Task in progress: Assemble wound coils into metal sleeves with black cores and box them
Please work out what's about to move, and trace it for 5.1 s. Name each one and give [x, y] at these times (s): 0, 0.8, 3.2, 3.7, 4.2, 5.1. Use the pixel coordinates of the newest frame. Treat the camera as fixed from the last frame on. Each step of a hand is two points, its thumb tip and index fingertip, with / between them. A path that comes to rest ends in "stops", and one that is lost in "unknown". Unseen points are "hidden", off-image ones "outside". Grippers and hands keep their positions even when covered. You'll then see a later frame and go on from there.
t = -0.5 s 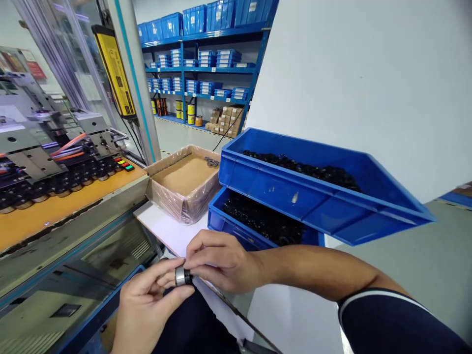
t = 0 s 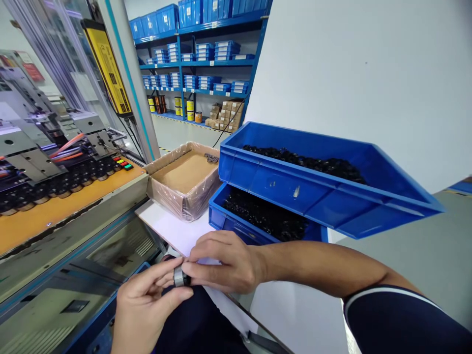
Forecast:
black plastic core insert: [187, 277] [185, 267] hidden hidden hidden hidden
silver metal sleeve: hidden hidden hidden [170, 215] [166, 286] [174, 282]
black plastic core insert: hidden hidden hidden [227, 198] [174, 286] [182, 283]
left hand: [195, 284]/[179, 258] [183, 274]/[181, 256] [217, 163]/[215, 159] [173, 216]/[174, 206] [174, 293]/[171, 271] [188, 288]/[175, 262]
right hand: [192, 284]/[185, 269] [194, 278]/[190, 270] [244, 213]/[237, 221] [230, 200]/[228, 206] [173, 297]/[179, 293] [187, 287]/[184, 274]

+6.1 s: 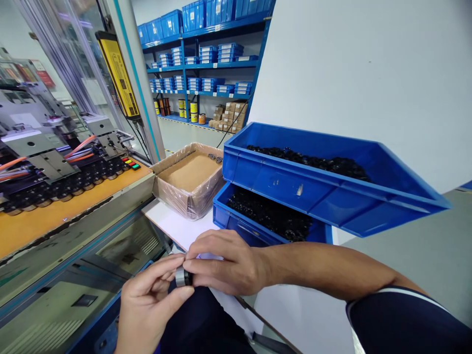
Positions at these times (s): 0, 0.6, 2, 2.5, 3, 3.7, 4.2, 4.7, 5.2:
silver metal sleeve: [180, 277] [182, 284] [167, 291] [167, 283] [173, 268] [186, 259] [178, 265] [186, 264] [196, 264]
black plastic core insert: [187, 277] [188, 287] [162, 292] [161, 286] [168, 271] hidden hidden hidden hidden
black plastic core insert: hidden hidden hidden hidden [255, 148] [194, 255] [186, 266] [198, 261] [198, 259]
left hand: [191, 281]/[180, 258] [195, 295]/[185, 265] [167, 325]/[187, 269] [185, 296]/[179, 269] [188, 276]/[178, 254] [197, 263]/[188, 244] [186, 266]/[178, 249] unknown
right hand: [192, 284]/[187, 269] [193, 297]/[184, 276] unknown

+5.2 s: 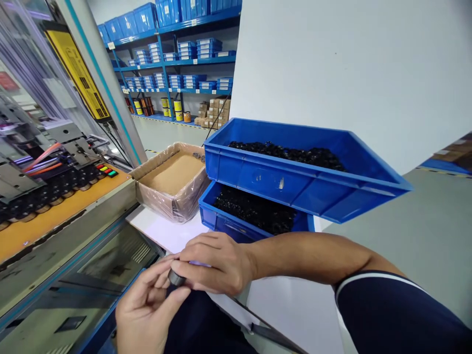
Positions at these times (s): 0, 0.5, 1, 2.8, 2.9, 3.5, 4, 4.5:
silver metal sleeve: hidden hidden hidden hidden hidden [166, 222] [159, 287] [165, 288]
black plastic core insert: hidden hidden hidden hidden hidden [215, 198] [167, 284] [173, 288]
left hand: [183, 279]/[171, 258] [180, 280]/[173, 262] [178, 281]/[180, 274] unknown
right hand: [186, 288]/[176, 267] [185, 284]/[178, 274] [185, 290]/[179, 274] [242, 214]/[234, 224] [241, 213]/[235, 224] [213, 200]/[213, 202] [167, 296]/[171, 292] [176, 297]/[170, 277]

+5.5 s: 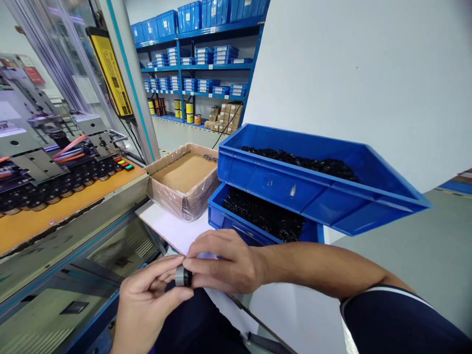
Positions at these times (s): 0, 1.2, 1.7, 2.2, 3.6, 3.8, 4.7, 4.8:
silver metal sleeve: [179, 276] [164, 266] [165, 267] [165, 267] [183, 286] [183, 287] [124, 254] [24, 237]
black plastic core insert: [187, 277] [160, 271] hidden hidden hidden hidden hidden hidden
black plastic core insert: hidden hidden hidden [229, 174] [182, 278] [181, 280] [123, 249] [21, 232]
left hand: [197, 285]/[182, 259] [161, 268]/[162, 266] unknown

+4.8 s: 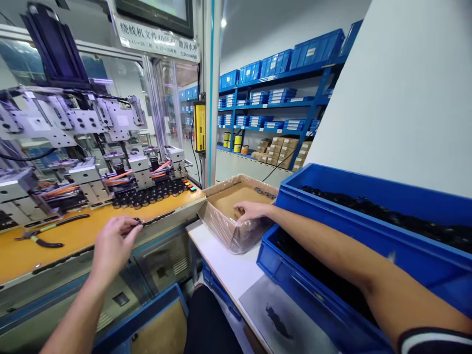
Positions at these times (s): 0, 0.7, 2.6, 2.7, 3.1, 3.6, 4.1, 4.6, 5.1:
silver metal sleeve: [136, 223] [128, 208] stops
black plastic core insert: [136, 219] [128, 205] stops
brown cardboard divider sheet: [237, 203] [238, 198] [184, 293] [184, 293] hidden hidden hidden hidden hidden
silver metal sleeve: hidden hidden hidden hidden hidden hidden [256, 190] [237, 269] [240, 288]
black plastic core insert: hidden hidden hidden hidden hidden hidden hidden [259, 270] [254, 288]
left hand: [145, 227]/[141, 229] [123, 212]/[115, 210] [196, 228]/[200, 224] [203, 221]/[205, 222] [251, 196]/[248, 192] [269, 191]/[266, 187] [258, 191]/[256, 186] [239, 278]/[238, 258] [245, 298]/[242, 278]
right hand: [232, 212]/[233, 207] [232, 202]/[235, 200] [256, 245]/[249, 240] [267, 243]/[260, 241] [312, 275]/[307, 283] [307, 274]/[297, 281] [297, 260]/[295, 267] [258, 279]/[260, 278] [257, 298]/[259, 296]

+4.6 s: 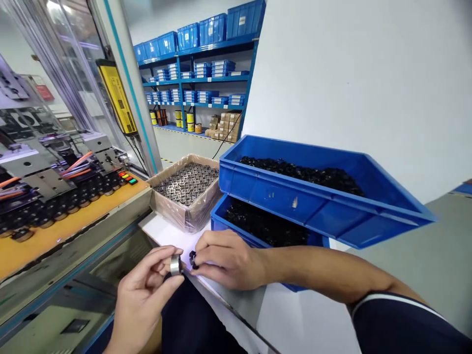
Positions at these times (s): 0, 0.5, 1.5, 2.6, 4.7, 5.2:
silver metal sleeve: [176, 265] [179, 283] [183, 286] [184, 290] outside outside
black plastic core insert: [193, 260] [188, 282] [192, 286] [193, 290] outside outside
left hand: [179, 272]/[176, 253] [186, 291]/[179, 273] [196, 291]/[182, 267] [198, 297]/[187, 272] outside outside
right hand: [191, 271]/[195, 267] [189, 292]/[193, 287] [196, 294]/[191, 277] [197, 301]/[190, 279] unknown

